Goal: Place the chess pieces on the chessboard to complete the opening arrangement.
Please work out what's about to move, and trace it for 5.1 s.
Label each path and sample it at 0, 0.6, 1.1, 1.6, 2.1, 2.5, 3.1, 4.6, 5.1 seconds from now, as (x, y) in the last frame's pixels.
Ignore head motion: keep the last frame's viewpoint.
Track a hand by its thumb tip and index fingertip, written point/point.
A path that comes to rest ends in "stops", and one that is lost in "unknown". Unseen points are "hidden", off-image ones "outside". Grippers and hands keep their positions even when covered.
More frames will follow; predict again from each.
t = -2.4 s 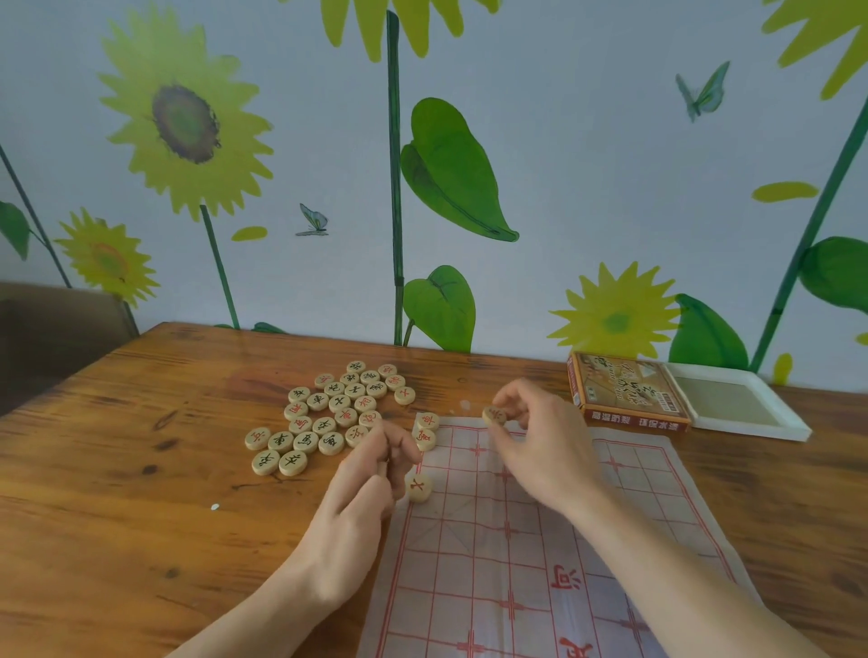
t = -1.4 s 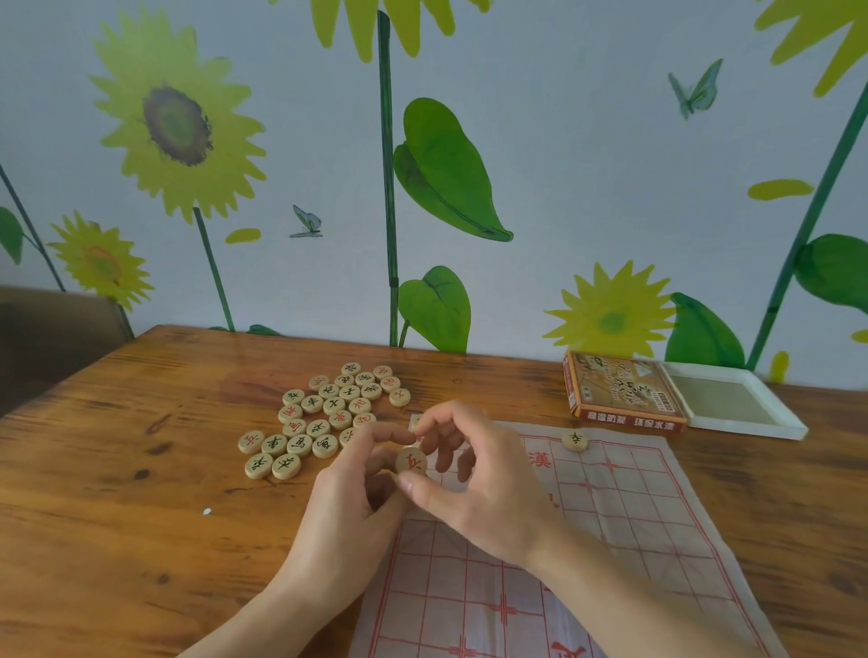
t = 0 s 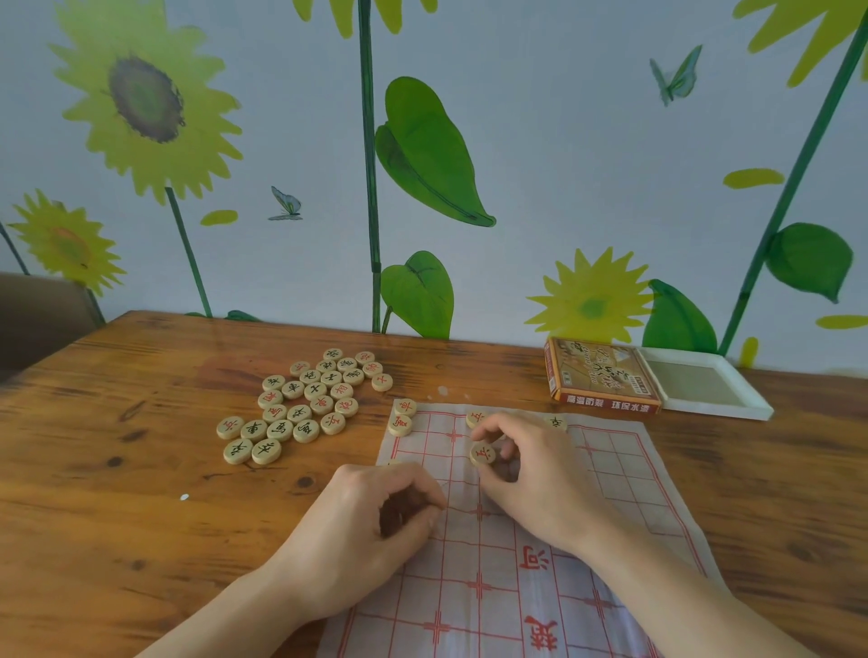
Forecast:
round wooden chess piece, black horse: (279, 430) (279, 430) (279, 430) (279, 430) (279, 430) (279, 430) (281, 430) (462, 445) (470, 432)
left hand: (433, 508)/(445, 508) (285, 422)/(273, 407) (284, 427)/(270, 412) (253, 423)/(245, 423) (238, 438)/(244, 443) (234, 424)/(240, 418) (280, 425)/(291, 413) (444, 432)/(461, 437) (428, 425)/(451, 429)
right hand: (479, 463)/(471, 446) (468, 462)/(462, 421) (466, 463)/(462, 419) (468, 463)/(462, 419) (468, 461)/(462, 421) (467, 461)/(461, 424) (467, 461)/(461, 424) (449, 461)/(454, 429) (460, 452)/(470, 422)

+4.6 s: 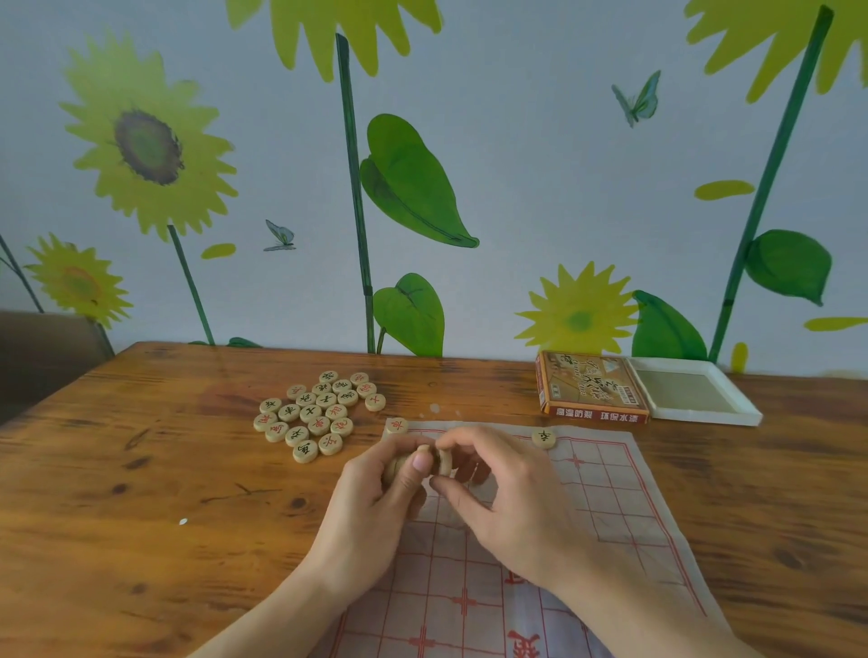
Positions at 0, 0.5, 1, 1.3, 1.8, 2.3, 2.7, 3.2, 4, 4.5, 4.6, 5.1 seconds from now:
round wooden chess piece, black horse: (442, 461) (452, 448) (455, 447) (518, 469) (608, 483) (630, 462) stops
round wooden chess piece, red soldier: hidden hidden hidden hidden hidden hidden (555, 497) (567, 492) (543, 495) (475, 511) (471, 519) (469, 523)
round wooden chess piece, black soldier: hidden hidden hidden hidden hidden hidden hidden hidden (428, 454) (423, 474) (422, 472) (438, 474)
left hand: (426, 450)/(444, 454) (411, 443)/(436, 446) (419, 446)/(444, 445) (450, 470)/(463, 467) (553, 482)/(561, 476) (538, 483)/(556, 477) (562, 498)/(564, 488) (540, 490)/(571, 489) (418, 424)/(454, 442) (411, 438)/(447, 466) (415, 447)/(445, 465) (453, 460)/(465, 482)
right hand: (434, 477)/(438, 446) (446, 468)/(454, 438) (450, 462)/(452, 432) (520, 482)/(516, 462) (600, 490)/(600, 472) (634, 483)/(624, 459) (551, 528)/(544, 474) (563, 519)/(567, 478) (533, 510)/(537, 497) (468, 514)/(476, 514) (468, 523)/(477, 523) (452, 520)/(453, 465)

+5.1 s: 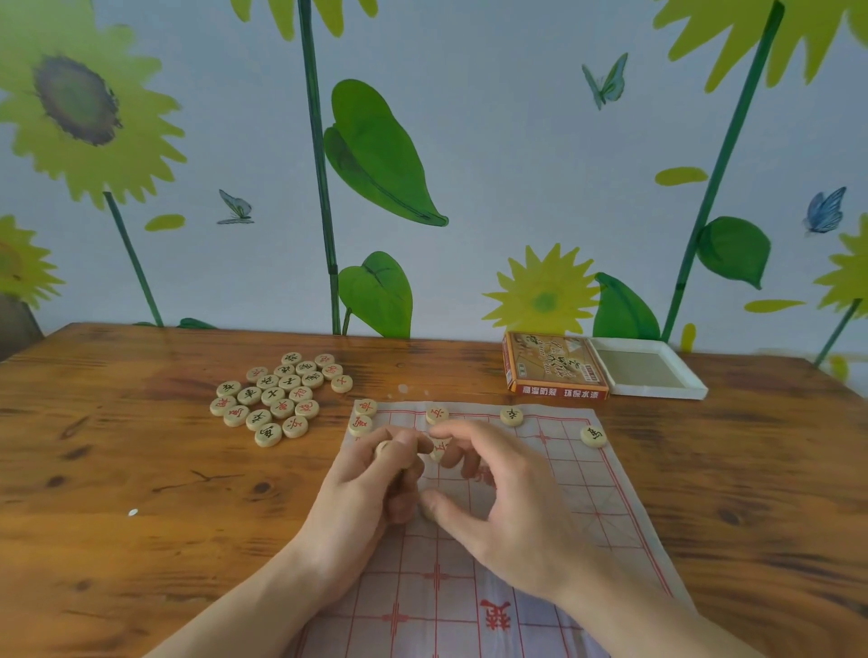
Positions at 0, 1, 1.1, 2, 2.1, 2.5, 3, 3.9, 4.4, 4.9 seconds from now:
round wooden chess piece, black soldier: (409, 452) (445, 456) (449, 457) (523, 456) stops
round wooden chess piece, black chariot: hidden hidden hidden (405, 473) (409, 464) (452, 481) (458, 468) (592, 409) (589, 413) (586, 418)
round wooden chess piece, black soldier: hidden hidden hidden hidden hidden (427, 479) (425, 471) (488, 489) (501, 494) (481, 486)
left hand: (425, 437)/(436, 459) (409, 444)/(431, 451) (409, 444)/(428, 455) (404, 485)/(434, 469) (412, 470)/(437, 462) (487, 477)/(468, 451) (447, 468)/(467, 449) (503, 496)/(490, 490) (503, 511)/(511, 481) (503, 512)/(482, 475)
right hand: (424, 497)/(424, 442) (441, 477)/(440, 444) (443, 477)/(440, 448) (519, 465)/(515, 448) (507, 464)/(501, 434) (447, 503)/(445, 459) (457, 490)/(453, 449) (587, 412)/(588, 406) (556, 427)/(543, 412) (497, 493)/(491, 474)

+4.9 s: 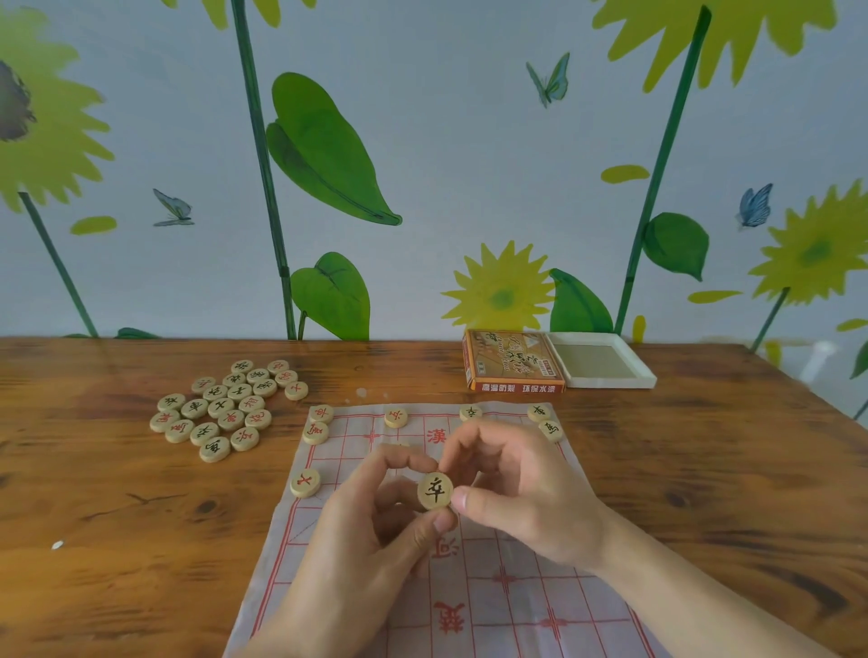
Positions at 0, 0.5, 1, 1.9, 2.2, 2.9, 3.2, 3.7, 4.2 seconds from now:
round wooden chess piece, black soldier: (434, 490) (432, 503) (483, 479) (484, 498) stops
left hand: (457, 515)/(434, 478) (446, 533)/(428, 490) (451, 538)/(447, 519) (240, 429)/(218, 419) (231, 442)/(219, 429) (230, 426)/(219, 416) (211, 424)/(218, 417) (243, 444)/(220, 429) (244, 453)/(242, 445)
right hand: (451, 495)/(445, 476) (437, 516)/(433, 489) (477, 493)/(475, 474) (469, 485)/(465, 482) (479, 477)/(475, 478) (476, 478)/(472, 482) stops

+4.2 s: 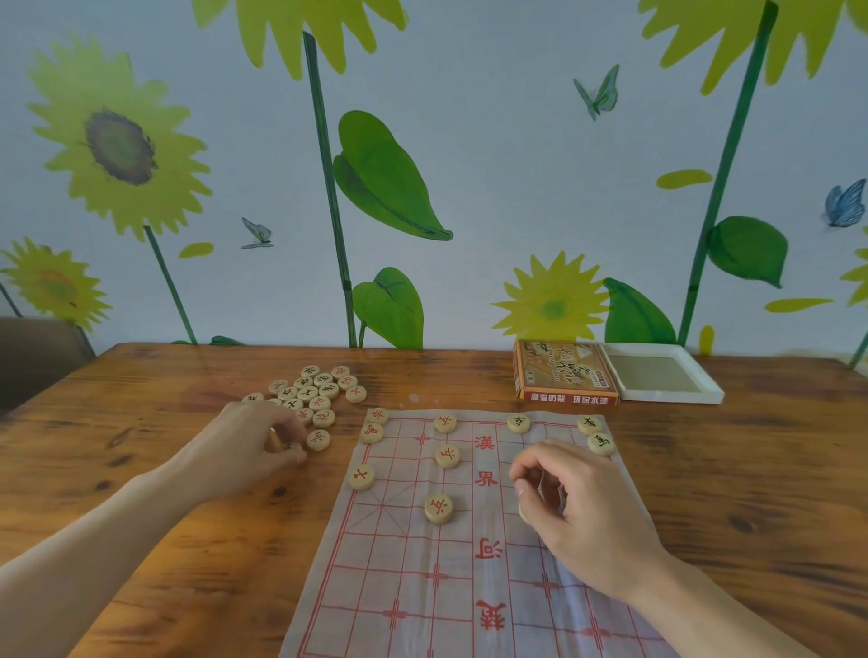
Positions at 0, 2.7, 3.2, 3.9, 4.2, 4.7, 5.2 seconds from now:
round wooden chess piece, red general: hidden hidden (452, 424) (477, 505) (487, 490) (489, 491) (475, 486)
round wooden chess piece, red advisor: hidden hidden (440, 424) (461, 499) (463, 490) (454, 484) (341, 413)
stack of round wooden chess pieces: (277, 438) hidden (414, 428) (422, 505) (414, 496) (409, 495) (332, 442)
left hand: (310, 448)/(309, 440) (353, 376)/(358, 376) (449, 435)/(458, 420) (464, 504)/(475, 477) (454, 497)/(467, 475) (457, 488)/(452, 478) (337, 420)/(349, 426)
right hand: (516, 485)/(510, 489) (518, 487)/(510, 490) (517, 484)/(511, 485) (466, 518)/(465, 481) (473, 512)/(486, 476) (485, 510)/(493, 477) (476, 505)/(471, 485)

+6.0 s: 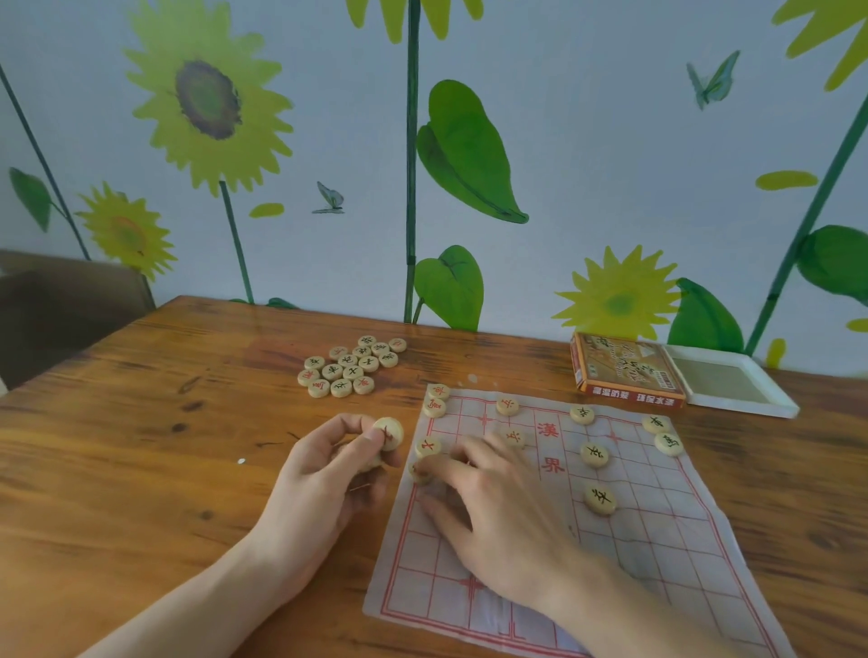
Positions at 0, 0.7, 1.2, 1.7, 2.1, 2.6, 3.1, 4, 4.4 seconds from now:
round wooden chess piece, red advisor: (387, 433) (426, 475) (429, 497) (444, 478) (442, 482) (416, 490) (416, 490) (416, 490) hidden
round wooden chess piece, red elephant: hidden (399, 476) (374, 449) (375, 451) (372, 449) (399, 464) (423, 488) (404, 521) hidden
stack of round wooden chess pieces: (358, 459) (366, 468) (356, 474) (358, 476) (354, 474) (360, 473) (377, 489) (375, 469) (387, 497)
left hand: (383, 435)/(391, 441) (397, 448)/(406, 469) (385, 454)/(406, 448) (376, 448)/(407, 449) (377, 441)/(403, 446) (403, 459)/(411, 453) (392, 487)/(417, 453) (378, 451)/(409, 451) (414, 486)/(433, 444)
right hand: (417, 490)/(409, 464) (419, 491)/(420, 448) (420, 508)/(429, 504) (443, 485)/(454, 484) (434, 496)/(444, 494) (426, 498)/(422, 451) (415, 507)/(416, 461) (408, 541)/(402, 519) (406, 515)/(406, 463)

